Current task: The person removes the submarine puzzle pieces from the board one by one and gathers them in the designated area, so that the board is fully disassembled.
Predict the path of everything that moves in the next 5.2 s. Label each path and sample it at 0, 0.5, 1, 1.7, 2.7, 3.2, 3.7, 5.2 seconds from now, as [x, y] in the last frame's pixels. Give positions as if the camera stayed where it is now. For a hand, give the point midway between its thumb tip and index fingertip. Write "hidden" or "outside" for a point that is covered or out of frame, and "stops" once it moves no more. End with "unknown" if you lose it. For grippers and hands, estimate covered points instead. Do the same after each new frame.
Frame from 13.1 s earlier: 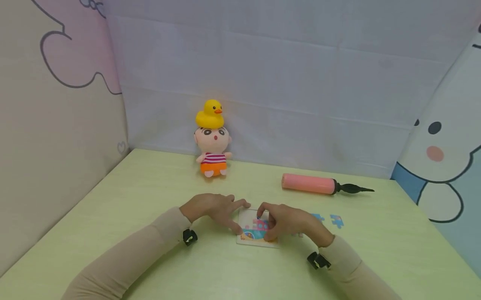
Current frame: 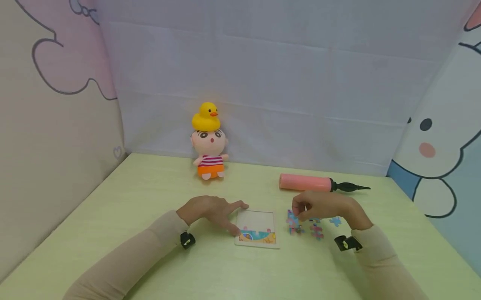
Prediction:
blue and pink puzzle piece with dark spot: [295, 223] [317, 226] [329, 230] [337, 232] stops
right hand: [298, 218] [320, 221] [332, 227] [341, 229] [339, 228] [335, 226] [325, 222] [278, 217]

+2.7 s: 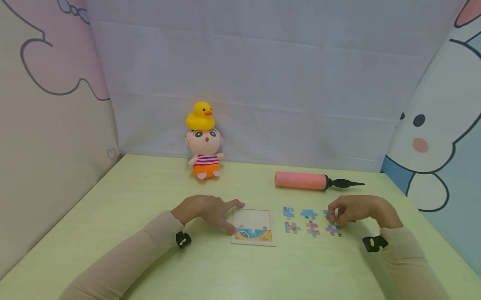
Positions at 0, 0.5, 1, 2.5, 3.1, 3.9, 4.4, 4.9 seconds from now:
right hand: [335, 225] [331, 223] [321, 219] [274, 216] [260, 227] [248, 235] [247, 235] [243, 233]

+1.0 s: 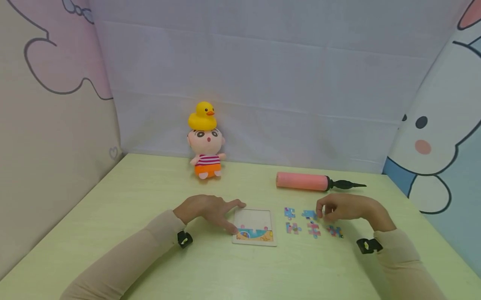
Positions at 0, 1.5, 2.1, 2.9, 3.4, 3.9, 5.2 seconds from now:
orange and blue puzzle corner piece: [243, 234] [243, 234] [243, 234] [243, 234] [244, 234] [245, 234] [253, 235]
right hand: [322, 219] [276, 216] [261, 227] [249, 235] [248, 235] [244, 233] [258, 229]

